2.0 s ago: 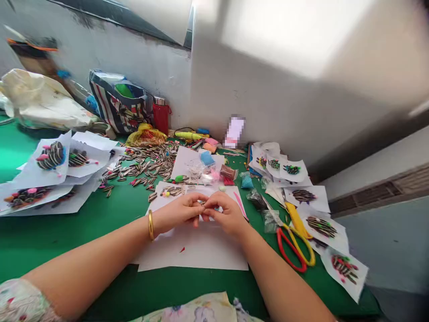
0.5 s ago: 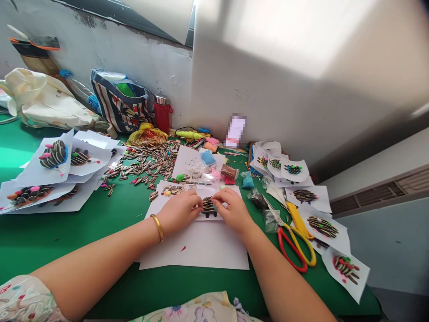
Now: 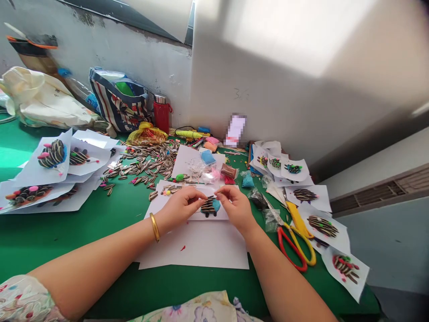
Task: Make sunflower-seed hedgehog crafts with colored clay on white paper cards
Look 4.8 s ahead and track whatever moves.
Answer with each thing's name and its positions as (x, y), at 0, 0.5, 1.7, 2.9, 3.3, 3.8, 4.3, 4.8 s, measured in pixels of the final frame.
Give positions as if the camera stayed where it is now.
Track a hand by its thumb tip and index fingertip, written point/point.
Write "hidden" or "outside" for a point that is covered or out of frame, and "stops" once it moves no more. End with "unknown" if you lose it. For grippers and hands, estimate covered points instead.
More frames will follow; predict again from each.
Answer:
striped sunflower seed: hidden hidden hidden (205, 201) (218, 198) (217, 199) stops
left hand: (203, 200)/(207, 201) (199, 197)/(202, 198) (199, 188)/(202, 191) (205, 199)/(204, 203) (201, 194)/(200, 200) (199, 198)/(201, 198) stops
right hand: (219, 194)/(216, 192) (223, 197)/(217, 196) (219, 197)/(213, 198) (209, 204)/(205, 204) (223, 198)/(222, 201) (221, 201)/(220, 204) (218, 200)/(218, 203) (218, 201)/(215, 202)

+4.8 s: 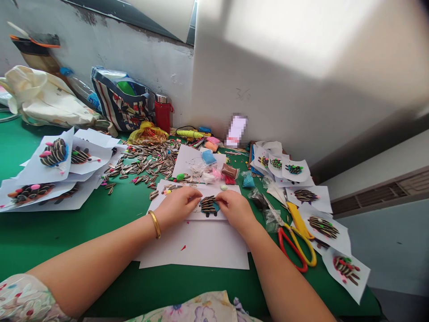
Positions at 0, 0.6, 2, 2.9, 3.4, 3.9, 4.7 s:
striped sunflower seed: hidden hidden hidden (208, 197) (218, 198) (222, 198) (218, 200)
left hand: (200, 199)/(202, 199) (200, 199)/(203, 200) (163, 170)/(163, 170) (208, 200)/(204, 202) (206, 196)/(200, 196) stops
right hand: (219, 201)/(215, 202) (218, 201)/(214, 202) (220, 197)/(216, 200) (203, 211)/(201, 209) (224, 196)/(222, 198) (228, 199)/(225, 200) (223, 201)/(221, 204)

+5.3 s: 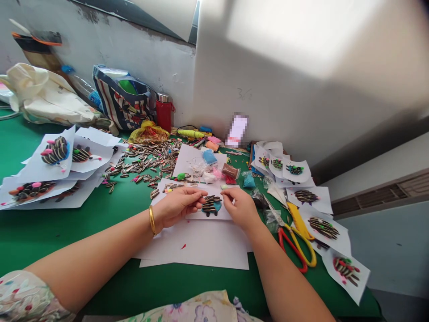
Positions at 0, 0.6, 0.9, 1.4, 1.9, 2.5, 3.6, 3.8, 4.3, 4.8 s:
striped sunflower seed: hidden (207, 205) (223, 192) (219, 201) (217, 203) (214, 202) hidden hidden hidden hidden
striped sunflower seed: hidden hidden hidden hidden hidden hidden (210, 197) (209, 198) (213, 200) (221, 201)
left hand: (205, 195)/(206, 195) (210, 203)/(205, 211) (207, 195)/(204, 200) (205, 193)/(202, 198) (198, 181)/(196, 184) (199, 184)/(198, 186) (208, 198)/(204, 201) (208, 197)/(203, 202) (207, 199)/(203, 205) (205, 193)/(200, 199)
right hand: (225, 196)/(220, 196) (212, 206)/(206, 202) (227, 194)/(222, 190) (224, 203)/(220, 204) (223, 204)/(218, 205) (219, 203)/(215, 204) (211, 205)/(206, 203) (205, 211)/(210, 207) (219, 201)/(216, 202) (227, 203)/(222, 204)

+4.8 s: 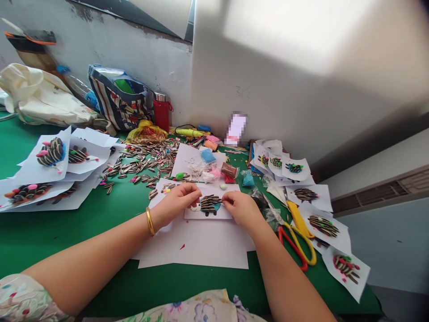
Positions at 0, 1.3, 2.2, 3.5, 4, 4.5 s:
left hand: (203, 193)/(199, 199) (199, 186)/(196, 192) (161, 172)/(159, 172) (198, 196)/(201, 197) (196, 198)/(198, 200) (196, 199)/(198, 201)

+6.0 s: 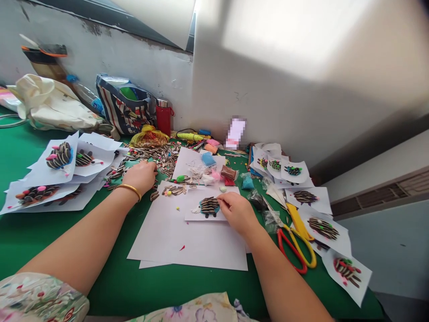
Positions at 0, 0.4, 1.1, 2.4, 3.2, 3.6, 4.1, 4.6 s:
striped sunflower seed: hidden hidden (201, 191) (219, 205) (218, 206) hidden hidden hidden
striped sunflower seed: hidden hidden hidden hidden hidden hidden (208, 205) (218, 207)
left hand: (156, 172)/(154, 172) (155, 173)/(153, 174) (199, 189)/(198, 192) (201, 195)/(200, 197) (201, 200)/(203, 192) (202, 204)/(208, 194) (204, 205)/(209, 196) (199, 200)/(202, 196)
right hand: (221, 201)/(216, 202) (220, 201)/(215, 203) (214, 203)/(209, 201) (224, 207)/(221, 209) (222, 206)/(220, 209) (218, 204)/(213, 202) (214, 208)/(209, 207) (223, 208)/(219, 210)

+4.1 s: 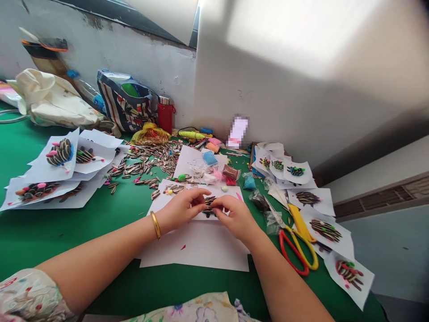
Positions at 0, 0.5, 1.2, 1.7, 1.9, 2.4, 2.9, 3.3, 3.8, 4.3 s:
striped sunflower seed: (209, 205) (220, 207) (216, 207) (216, 208) hidden hidden hidden hidden hidden hidden
striped sunflower seed: hidden hidden hidden hidden hidden hidden hidden (211, 204) (224, 205) (221, 207)
left hand: (205, 205)/(211, 196) (200, 200)/(204, 195) (199, 200)/(203, 195) (195, 192)/(196, 191) (166, 172)/(163, 172) (149, 169)/(145, 171) (198, 196)/(197, 200) (203, 205)/(206, 205) (200, 215)/(210, 192) (200, 215)/(210, 192)
right hand: (215, 208)/(210, 207) (224, 208)/(221, 210) (219, 208)/(218, 212) (219, 209)/(217, 211) (222, 207)/(219, 208) (229, 198)/(225, 199) (220, 203)/(215, 200) (218, 206)/(214, 207) (229, 207)/(228, 210) (226, 207)/(224, 211)

